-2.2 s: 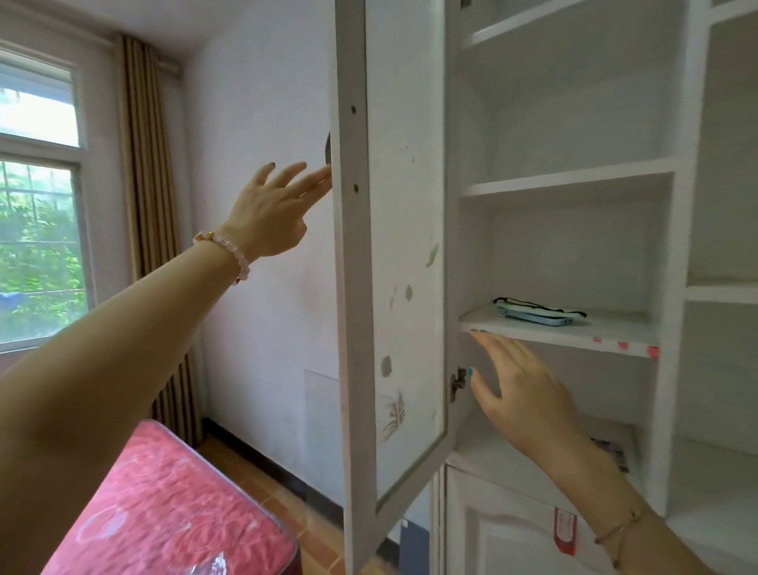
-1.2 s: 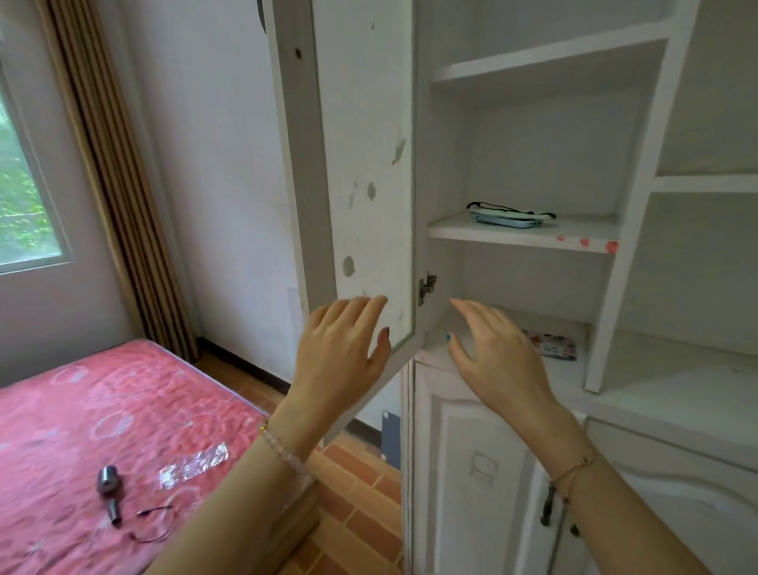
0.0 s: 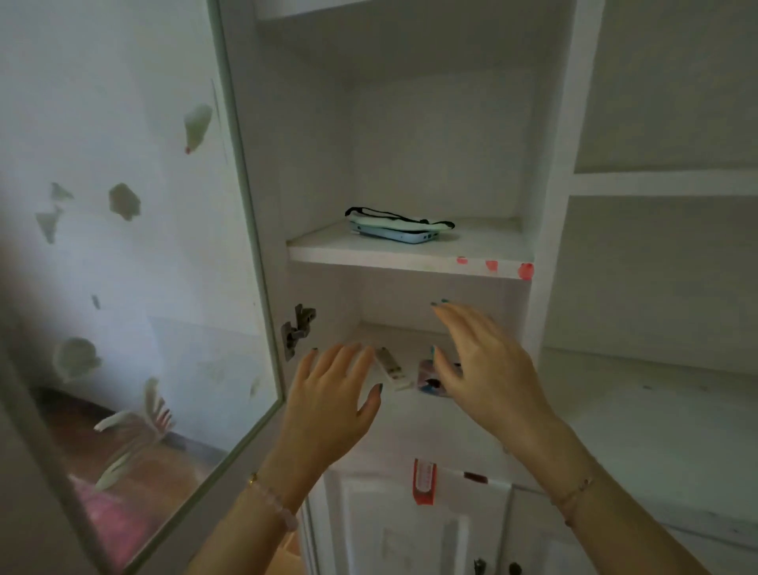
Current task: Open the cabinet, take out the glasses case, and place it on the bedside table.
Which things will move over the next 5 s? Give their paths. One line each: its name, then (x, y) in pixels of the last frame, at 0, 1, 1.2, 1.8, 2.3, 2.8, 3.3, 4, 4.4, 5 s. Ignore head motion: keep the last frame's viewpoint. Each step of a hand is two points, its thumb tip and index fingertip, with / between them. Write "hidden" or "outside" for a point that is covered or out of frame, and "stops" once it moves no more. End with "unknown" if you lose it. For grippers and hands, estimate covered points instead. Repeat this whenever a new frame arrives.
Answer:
mint cloud-shaped eye mask with black strap: (398, 223) (389, 219) (393, 219) (400, 219) (397, 297) (388, 397) (396, 470) outside hidden hidden
left hand: (377, 386)/(366, 358) (362, 349)/(360, 326) (367, 355)/(366, 331) (361, 355)/(360, 331) (338, 335)/(352, 323) (319, 379)/(353, 375) (316, 449)/(351, 443) unknown
right hand: (436, 347)/(437, 311) (402, 226)/(430, 205) (412, 228)/(434, 202) (439, 222)/(442, 213) (445, 309)/(444, 293) (437, 436)/(433, 414) (457, 500)/(444, 484) outside unknown

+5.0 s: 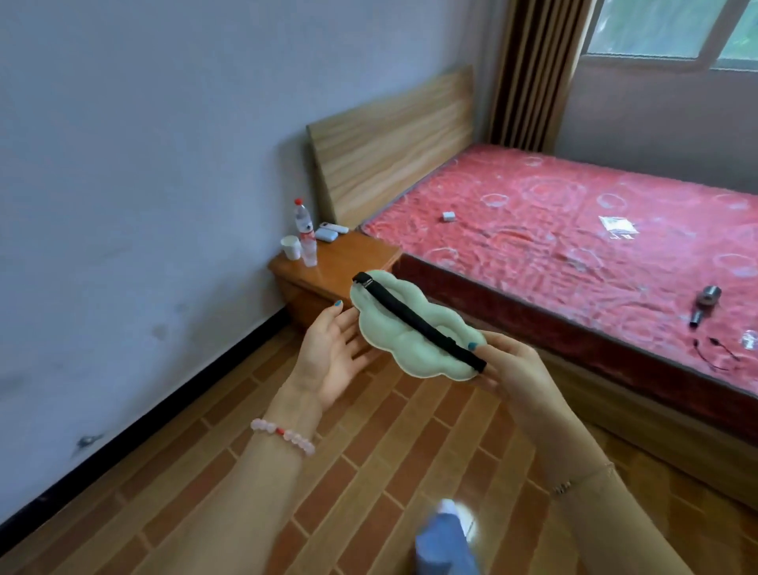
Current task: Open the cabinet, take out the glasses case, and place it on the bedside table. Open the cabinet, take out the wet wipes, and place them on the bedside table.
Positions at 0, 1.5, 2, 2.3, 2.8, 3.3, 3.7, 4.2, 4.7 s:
mint cloud-shaped eye mask with black strap: (415, 326) (326, 244) (341, 263) (338, 274) (341, 276) (341, 276) (341, 276) (341, 276) hidden
left hand: (346, 305)/(375, 307) (291, 233)/(303, 234) (295, 251)/(307, 256) (290, 252)/(302, 255) (299, 228)/(306, 232) (324, 168)/(319, 160) (352, 129)/(353, 122) (394, 135)/(405, 128) (456, 149)/(482, 141)
right hand: (469, 344)/(457, 337) (343, 241)/(339, 239) (355, 260)/(352, 257) (351, 270)/(351, 271) (354, 254)/(359, 257) (354, 172)/(359, 165) (386, 130)/(397, 123) (418, 135)/(443, 129) (479, 161)/(525, 155)

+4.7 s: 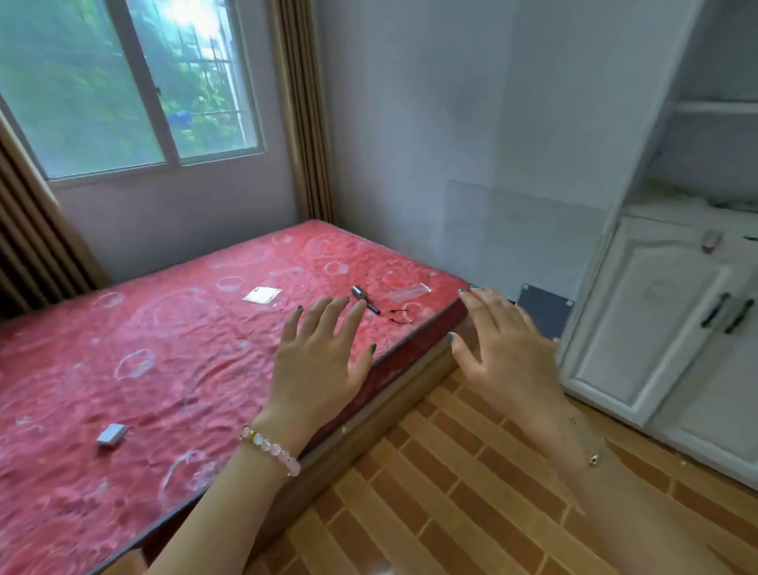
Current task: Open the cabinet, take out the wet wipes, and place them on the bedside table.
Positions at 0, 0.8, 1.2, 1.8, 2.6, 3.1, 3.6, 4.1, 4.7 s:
pink and blue wipes packet: (737, 206) (737, 206) (737, 206) (737, 206) (737, 206) (744, 204) (741, 212) (738, 222) (744, 222)
left hand: (368, 344)/(357, 312) outside/(734, 255) outside/(748, 238) (748, 207)/(740, 197) (731, 200)/(717, 195) (718, 202)/(703, 201) (712, 208)/(699, 205) (707, 214)/(694, 213) (698, 204)/(701, 206)
right hand: (452, 332)/(462, 293) outside outside outside outside (742, 204)/(743, 198) (733, 214)/(740, 209) (737, 234)/(745, 218) outside

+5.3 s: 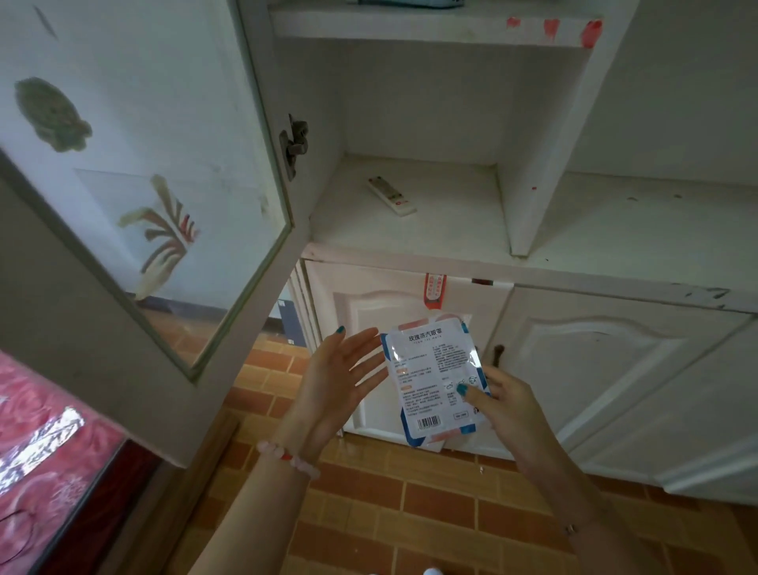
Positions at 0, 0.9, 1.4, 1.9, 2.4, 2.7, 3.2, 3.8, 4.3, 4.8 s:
pink and blue wipes packet: (435, 379) outside hidden hidden hidden hidden hidden hidden hidden hidden
left hand: (349, 332)/(377, 334) outside unknown
right hand: (460, 386)/(455, 370) outside outside unknown

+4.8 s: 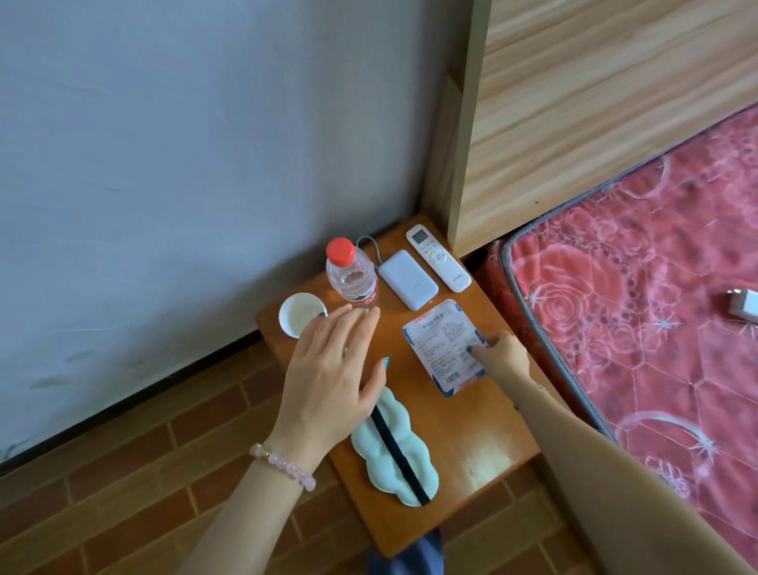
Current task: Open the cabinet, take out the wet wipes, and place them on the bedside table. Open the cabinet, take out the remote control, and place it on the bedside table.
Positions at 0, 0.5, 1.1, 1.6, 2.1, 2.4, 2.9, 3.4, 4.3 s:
pink and blue wipes packet: (448, 346) (461, 343) (479, 365) (479, 365) (479, 365) (479, 365) (479, 365) hidden hidden
left hand: (381, 355)/(369, 313) (394, 377)/(381, 327) outside/(521, 457) unknown
right hand: (473, 347)/(482, 341) (489, 345)/(509, 339) outside/(702, 498) unknown

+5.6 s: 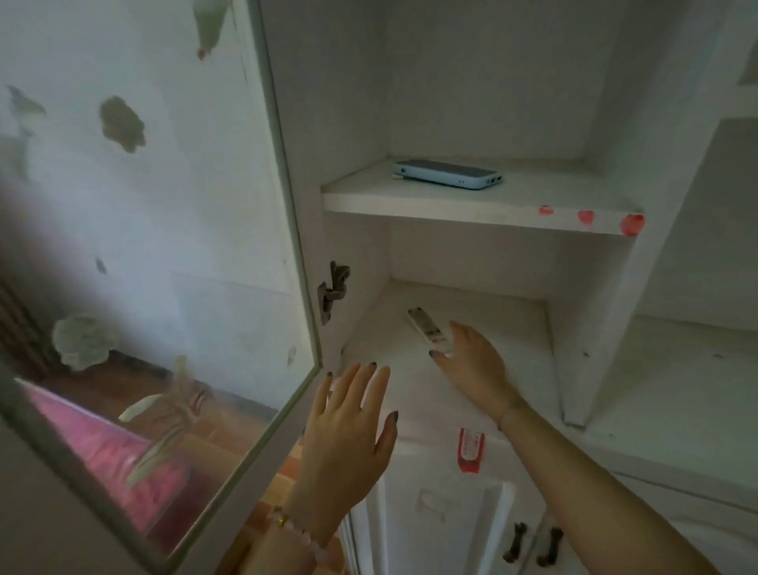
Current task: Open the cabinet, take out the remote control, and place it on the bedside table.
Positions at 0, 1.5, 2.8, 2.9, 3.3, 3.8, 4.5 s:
white remote control with colored buttons: (429, 328) outside hidden hidden hidden hidden hidden
left hand: (393, 411)/(381, 378) outside/(346, 560) unknown
right hand: (431, 349)/(452, 320) outside unknown

